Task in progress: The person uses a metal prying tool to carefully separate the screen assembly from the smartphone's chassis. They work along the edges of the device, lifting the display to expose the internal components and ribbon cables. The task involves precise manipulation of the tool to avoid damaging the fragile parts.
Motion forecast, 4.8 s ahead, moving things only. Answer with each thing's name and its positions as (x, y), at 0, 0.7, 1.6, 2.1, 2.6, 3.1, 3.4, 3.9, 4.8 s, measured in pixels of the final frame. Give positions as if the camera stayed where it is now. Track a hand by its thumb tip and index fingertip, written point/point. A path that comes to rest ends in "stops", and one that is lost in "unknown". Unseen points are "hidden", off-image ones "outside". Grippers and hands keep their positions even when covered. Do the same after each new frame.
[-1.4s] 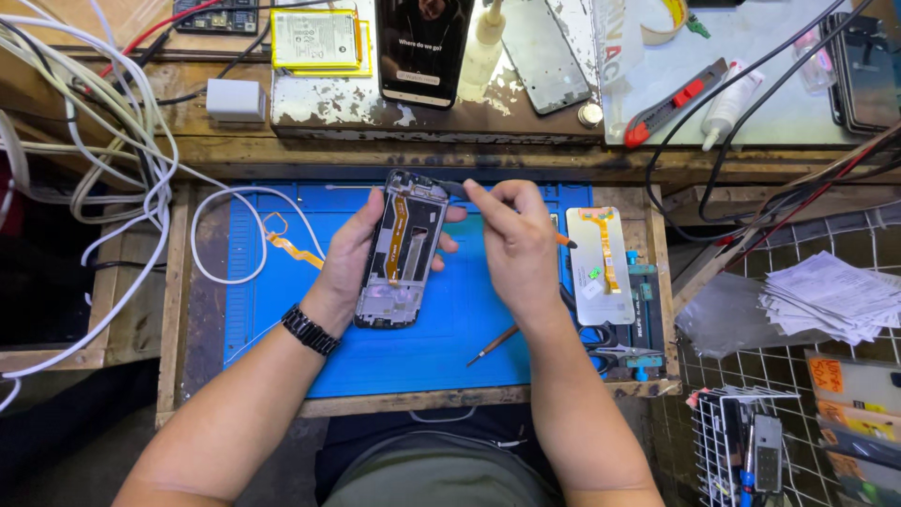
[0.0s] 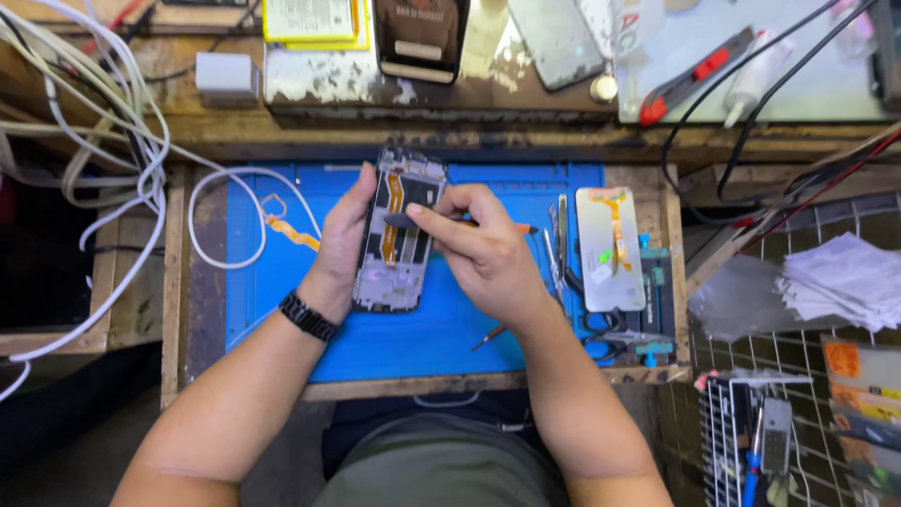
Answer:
smartphone chassis: (400, 232) (397, 227) (398, 223) (406, 234) (414, 242) (421, 230) (479, 212) (433, 273) (409, 243)
small flat metal prying tool: (400, 220) (397, 274) (444, 221) (433, 260) (425, 268) (449, 248) (464, 237) (487, 218) (433, 195)
left hand: (366, 162)/(430, 177) (353, 161)/(428, 167) (359, 160)/(430, 165) (374, 169)/(444, 183) (387, 187)/(420, 152) (361, 175)/(390, 158) (342, 166)/(403, 185) (420, 231)/(487, 232) (392, 190)/(446, 166)
right hand: (448, 241)/(418, 212) (441, 283)/(400, 270) (481, 238)/(452, 221) (436, 272)/(419, 227) (411, 297)/(412, 239) (448, 312)/(436, 229) (520, 232)/(524, 213) (473, 221)/(472, 197) (472, 224)/(444, 185)

